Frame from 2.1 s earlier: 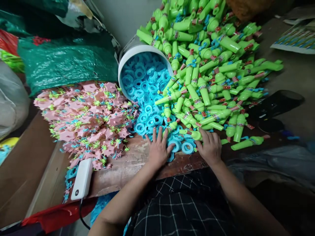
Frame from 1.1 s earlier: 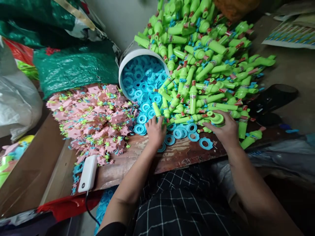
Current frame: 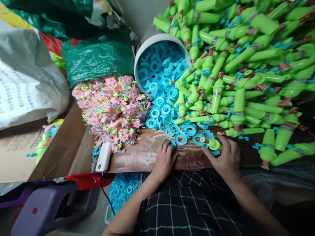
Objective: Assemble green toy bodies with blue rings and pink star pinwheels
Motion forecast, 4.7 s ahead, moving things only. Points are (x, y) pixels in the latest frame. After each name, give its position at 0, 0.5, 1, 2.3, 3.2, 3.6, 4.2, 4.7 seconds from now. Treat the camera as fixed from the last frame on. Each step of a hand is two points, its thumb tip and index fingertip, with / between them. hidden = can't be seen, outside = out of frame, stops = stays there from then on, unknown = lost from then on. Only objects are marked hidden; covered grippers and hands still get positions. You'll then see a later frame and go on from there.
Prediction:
green toy body: (213, 144) (178, 150) (175, 156) (185, 159) (219, 178) (267, 230) hidden hidden
blue ring: (171, 144) (165, 138) (167, 144) (177, 154) (206, 172) hidden hidden hidden
pink star pinwheel: hidden hidden hidden (167, 147) (187, 163) hidden hidden hidden
green toy body: hidden hidden hidden hidden hidden hidden (192, 140) (174, 161)
blue ring: hidden hidden hidden hidden hidden (182, 142) (168, 139) (167, 150)
left hand: (177, 153)/(176, 147) (160, 134)/(163, 130) (166, 137)/(163, 126) (168, 150)/(169, 139) (175, 158)/(172, 141) (187, 147)/(182, 144) (163, 133)/(166, 132) (166, 140)/(168, 132)
right hand: (203, 146)/(217, 135) (183, 156)/(181, 143) (173, 148)/(171, 151) (184, 161)/(182, 151) (205, 173)/(202, 164) unknown

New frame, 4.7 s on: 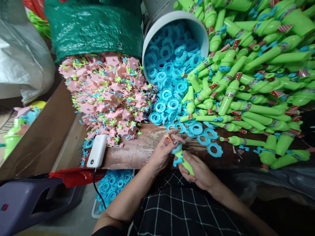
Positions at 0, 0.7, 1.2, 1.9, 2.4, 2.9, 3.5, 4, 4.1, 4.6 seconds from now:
green toy body: (184, 161) (178, 146) (181, 147) (194, 153) (192, 158) (190, 157) (182, 150) (294, 233) hidden hidden
blue ring: (177, 148) (179, 142) (180, 144) (188, 150) (187, 156) (187, 155) (180, 150) hidden hidden hidden
left hand: (178, 138)/(178, 129) (147, 120)/(155, 110) (114, 73)/(119, 61) (171, 150)/(172, 137) (174, 150)/(176, 140) (175, 151)/(176, 141) (175, 152)/(175, 139) (223, 176)/(231, 152) (226, 173)/(237, 153) (206, 157)/(208, 147)
right hand: (182, 150)/(178, 159) (181, 149)/(181, 153) (183, 149)/(183, 153) (195, 157)/(195, 150) (193, 162)/(191, 153) (192, 162)/(191, 152) (189, 156)/(192, 153) outside/(309, 157) (303, 167)/(285, 147) (234, 143)/(221, 135)

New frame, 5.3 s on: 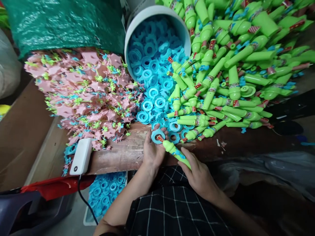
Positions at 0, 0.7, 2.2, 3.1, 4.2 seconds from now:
green toy body: (176, 153) (169, 153) (180, 155) (172, 155) (237, 202)
blue ring: (158, 136) (162, 141) (173, 152) (166, 152) (244, 207)
left hand: (152, 127)/(163, 125) (128, 109)/(130, 97) (154, 151)/(158, 137) (156, 150)/(157, 136) (180, 148)/(177, 141)
right hand: (182, 162)/(180, 151) (168, 148)/(170, 159) (178, 158)/(177, 150) (171, 158)/(173, 150) (220, 135)/(218, 127)

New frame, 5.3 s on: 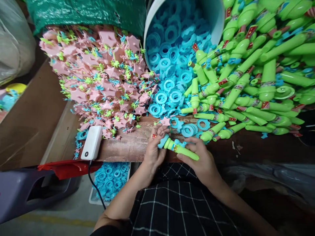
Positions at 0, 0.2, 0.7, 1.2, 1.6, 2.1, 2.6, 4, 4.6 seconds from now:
green toy body: (180, 149) (178, 155) (179, 140) (186, 143) (188, 149) (192, 151) (192, 151) (257, 211) hidden
blue ring: (163, 142) (169, 148) (173, 136) (180, 138) (181, 146) (183, 148) (183, 148) hidden hidden
pink star pinwheel: (165, 121) (165, 121) (163, 124) (152, 128) (162, 139) (167, 141) (167, 141) hidden hidden
green toy body: (230, 131) (230, 131) (230, 131) (230, 131) (230, 131) (230, 131) (230, 131) (230, 131) (187, 138)
blue ring: hidden hidden hidden hidden hidden hidden hidden (157, 118) (166, 132)
left hand: (166, 132)/(160, 126) (173, 139)/(165, 128) (165, 128)/(171, 123) (154, 131)/(144, 121) (165, 141)/(163, 125) (168, 143)/(172, 132) (168, 144)/(171, 130) (156, 124)/(164, 116) (162, 126)/(166, 121)
right hand: (177, 154)/(182, 144) (176, 159)/(174, 162) (177, 147)/(179, 142) (187, 144)/(187, 147) (188, 151)/(186, 145) (190, 153)/(188, 146) (190, 153)/(188, 146) (266, 153)/(251, 139) (190, 144)/(189, 130)

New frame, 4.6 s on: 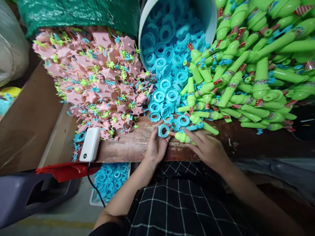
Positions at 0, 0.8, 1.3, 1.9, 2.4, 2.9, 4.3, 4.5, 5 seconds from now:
green toy body: (184, 137) (176, 138) (180, 143) (185, 148) (189, 152) (187, 152) hidden hidden hidden
blue ring: (163, 131) (171, 131) (174, 140) (178, 145) (182, 149) (179, 148) hidden hidden hidden
pink star pinwheel: hidden hidden (153, 130) (160, 141) (166, 143) (165, 143) hidden hidden hidden
green toy body: (203, 123) (203, 123) (203, 123) (203, 123) (203, 123) (203, 123) (203, 123) (199, 124) (172, 136)
blue ring: hidden hidden hidden hidden hidden hidden hidden (163, 130) (160, 120)
left hand: (159, 125)/(163, 121) (143, 99)/(147, 91) (154, 138)/(156, 133) (165, 142)/(162, 131) (170, 145)/(171, 134) (170, 146)/(170, 133) (162, 127)/(161, 127) (166, 134)/(164, 135) (159, 119)/(157, 128)
right hand: (187, 143)/(186, 129) (174, 136)/(172, 136) (180, 145)/(177, 139) (184, 151)/(182, 143) (188, 156)/(186, 147) (187, 155)/(183, 145) unknown

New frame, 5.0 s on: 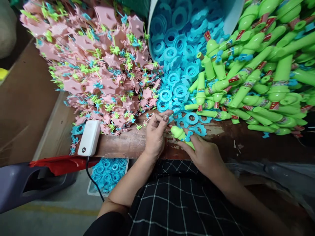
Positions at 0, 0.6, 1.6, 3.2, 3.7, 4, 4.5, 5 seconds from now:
green toy body: (182, 137) (175, 132) (196, 149) (239, 189) hidden hidden hidden hidden
blue ring: (168, 118) (167, 124) (189, 146) hidden hidden hidden hidden hidden
green toy body: (215, 115) (215, 115) (215, 115) (215, 115) (229, 128) (189, 145) (181, 147) (187, 151)
blue ring: hidden hidden hidden (178, 119) (172, 126) (167, 129) (174, 140) (181, 146)
pink star pinwheel: hidden hidden (154, 118) (154, 118) (154, 118) (154, 118) (155, 118) (164, 132)
left hand: (167, 116)/(164, 126) (161, 115)/(165, 106) (172, 138)/(170, 122) (184, 132)/(183, 126) (170, 127)/(169, 117) (159, 121)/(170, 117) (163, 120)/(162, 109) (169, 134)/(170, 122)
right hand: (179, 143)/(183, 133) (171, 136)/(174, 125) (194, 152)/(199, 155) unknown

